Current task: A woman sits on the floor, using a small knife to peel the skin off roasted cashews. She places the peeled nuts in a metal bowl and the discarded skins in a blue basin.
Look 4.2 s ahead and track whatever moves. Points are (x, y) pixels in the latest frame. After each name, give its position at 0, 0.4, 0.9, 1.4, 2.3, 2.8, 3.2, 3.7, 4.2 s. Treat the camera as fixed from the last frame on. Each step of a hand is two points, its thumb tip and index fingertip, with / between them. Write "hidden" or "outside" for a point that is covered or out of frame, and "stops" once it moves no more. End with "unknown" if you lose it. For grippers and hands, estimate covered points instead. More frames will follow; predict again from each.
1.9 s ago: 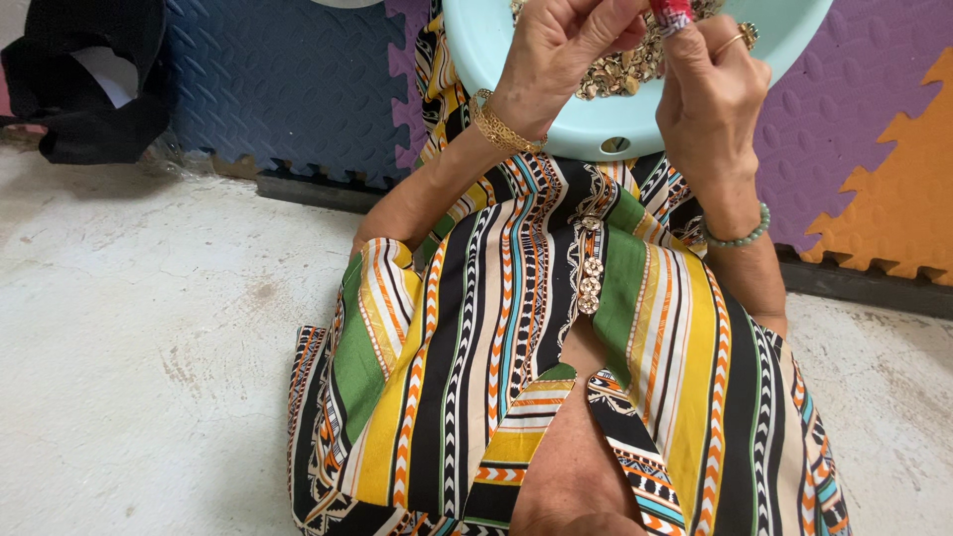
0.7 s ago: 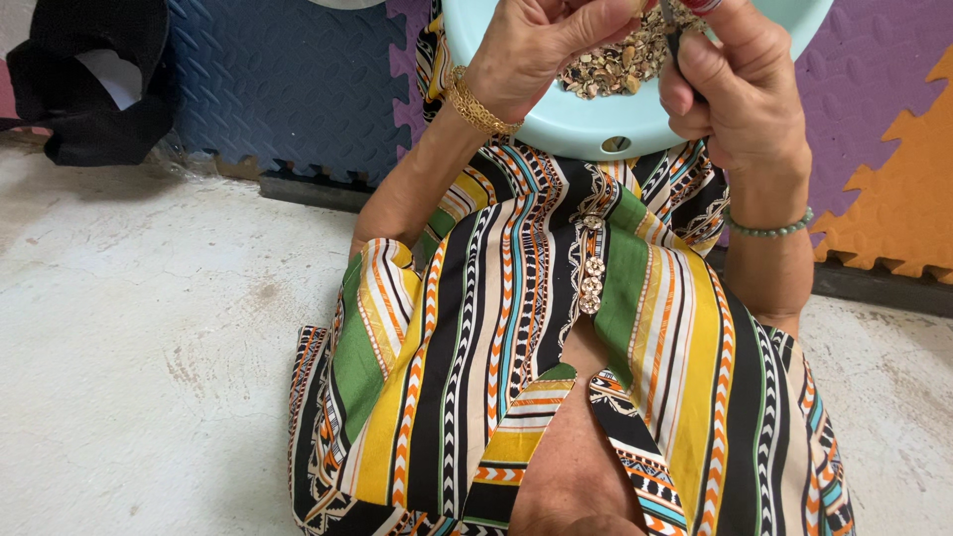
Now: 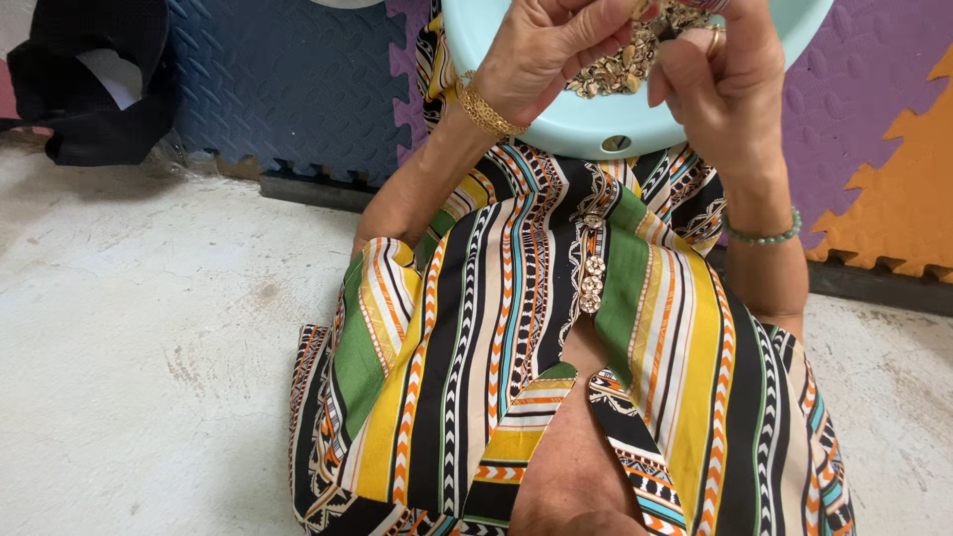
small black-handled knife: (673, 21) (671, 19) (657, 30) (657, 31) (663, 34) (657, 34) (656, 28) (673, 20) (666, 26)
left hand: (620, 10)/outside (617, 7)/(631, 3) (627, 3)/outside (617, 2)/outside (605, 6)/outside (607, 6)/outside (609, 3)/outside (607, 3)/outside (603, 1)/outside
right hand: (672, 44)/outside (674, 41)/outside (664, 44)/outside (663, 42)/outside (669, 46)/outside (665, 45)/(642, 7) (661, 36)/(653, 1) (669, 31)/outside (663, 46)/outside

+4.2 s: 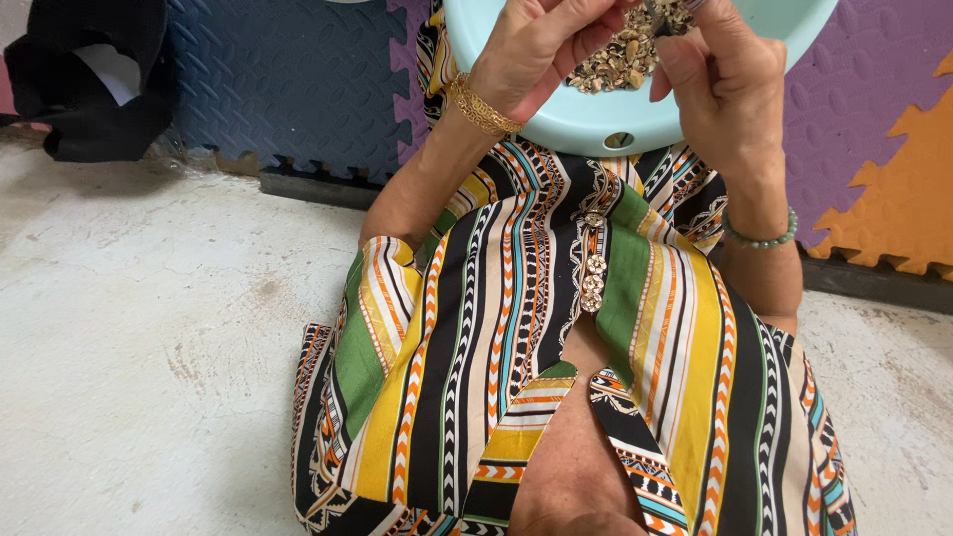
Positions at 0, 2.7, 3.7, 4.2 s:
small black-handled knife: (670, 22) outside (696, 30) (762, 11)
right hand: (667, 42)/outside (723, 6)/outside (704, 41)/outside (769, 28)/outside

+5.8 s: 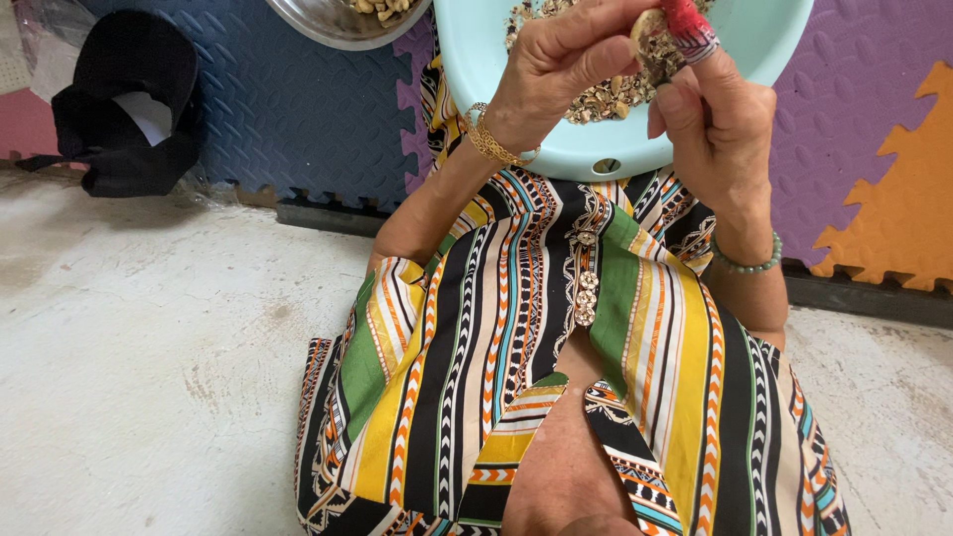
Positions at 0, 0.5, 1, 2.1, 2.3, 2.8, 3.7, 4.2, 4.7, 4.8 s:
small black-handled knife: (664, 71) (668, 67) (661, 69) (660, 64) (661, 63) (657, 64) (656, 59) (658, 58) (661, 46) (665, 46)
left hand: (628, 47)/(654, 1) (624, 54)/(649, 4) (622, 53)/(652, 4) (634, 48)/(652, 7) (632, 50)/(649, 9) (630, 48)/(647, 7) (629, 40)/(654, 29) (629, 40)/(652, 39) (633, 41)/(649, 18) (636, 41)/(652, 18)
right hand: (667, 80)/(675, 16) (670, 74)/(673, 14) (667, 76)/(673, 13) (666, 69)/(672, 4) (663, 74)/(670, 14) (661, 72)/(670, 7) (661, 68)/(675, 0) (662, 68)/(667, 2) (665, 61)/(674, 11) (669, 57)/(669, 23)

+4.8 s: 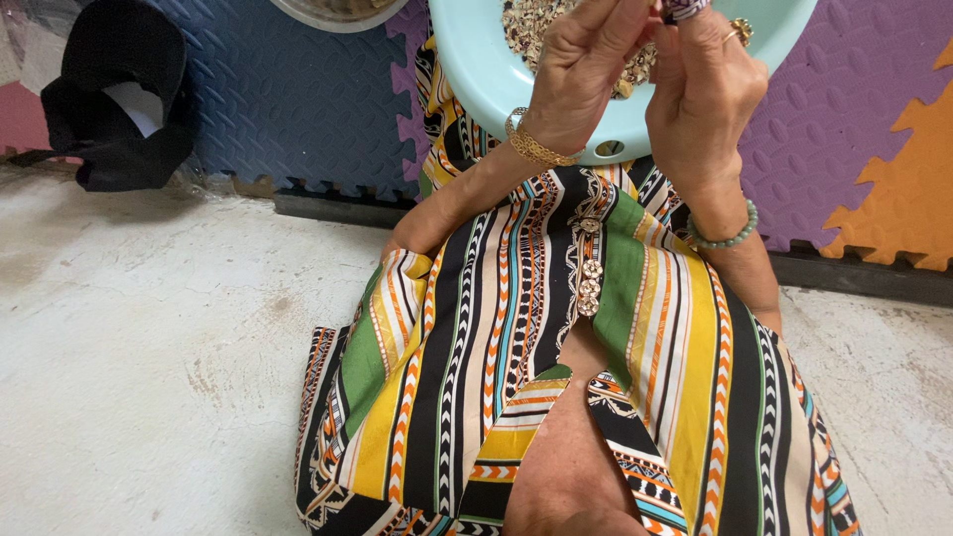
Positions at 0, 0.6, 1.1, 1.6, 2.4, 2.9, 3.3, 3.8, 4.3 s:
small black-handled knife: (669, 19) (691, 19) (710, 19) (669, 39) (672, 39) (674, 33) (676, 29) (697, 34) (673, 35)
roasted cashew: hidden hidden hidden (647, 11) (658, 19) (654, 16) (666, 9) (641, 11) (639, 10)
left hand: (638, 14)/outside (641, 8)/outside outside (612, 4)/(634, 5) (638, 30)/(659, 10) (633, 15)/(649, 7) (647, 12)/(644, 17) (610, 6)/outside (609, 7)/outside
right hand: (674, 31)/outside (682, 31)/outside (717, 27)/outside (676, 46)/(655, 4) (675, 41)/(659, 9) (682, 28)/(653, 25) (690, 15)/outside (714, 24)/outside (680, 39)/outside

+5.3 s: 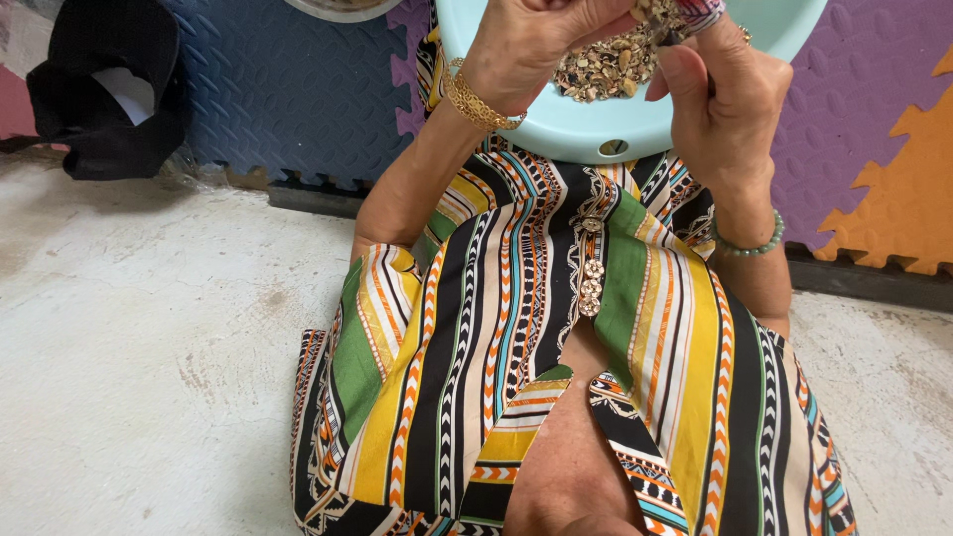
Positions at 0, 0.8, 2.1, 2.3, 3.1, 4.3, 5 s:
small black-handled knife: (670, 36) (690, 26) (682, 32) (702, 27) (734, 25) (671, 35) (681, 35)
left hand: (622, 4)/outside (625, 3)/outside (625, 1)/outside (644, 2)/(660, 3) (631, 16)/outside (621, 14)/outside (633, 14)/outside
right hand: (674, 44)/outside (693, 32)/outside (675, 49)/outside (660, 12)/outside (706, 8)/(705, 22) (668, 49)/outside (674, 53)/outside

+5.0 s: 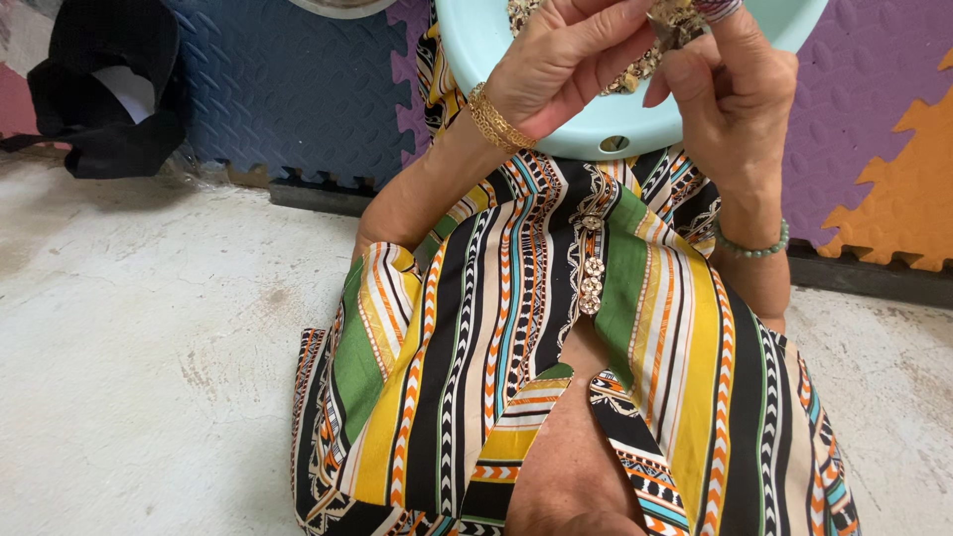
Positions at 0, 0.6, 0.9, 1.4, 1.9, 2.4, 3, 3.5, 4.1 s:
left hand: (633, 10)/outside (631, 8)/outside (631, 7)/outside (633, 12)/outside (635, 19)/outside (637, 18)/outside (641, 19)/(661, 4) (645, 12)/outside (628, 21)/(647, 6)
right hand: (676, 49)/outside (684, 44)/outside (680, 41)/outside (678, 47)/outside (685, 37)/outside (684, 51)/outside (697, 44)/outside (699, 51)/outside (686, 56)/outside

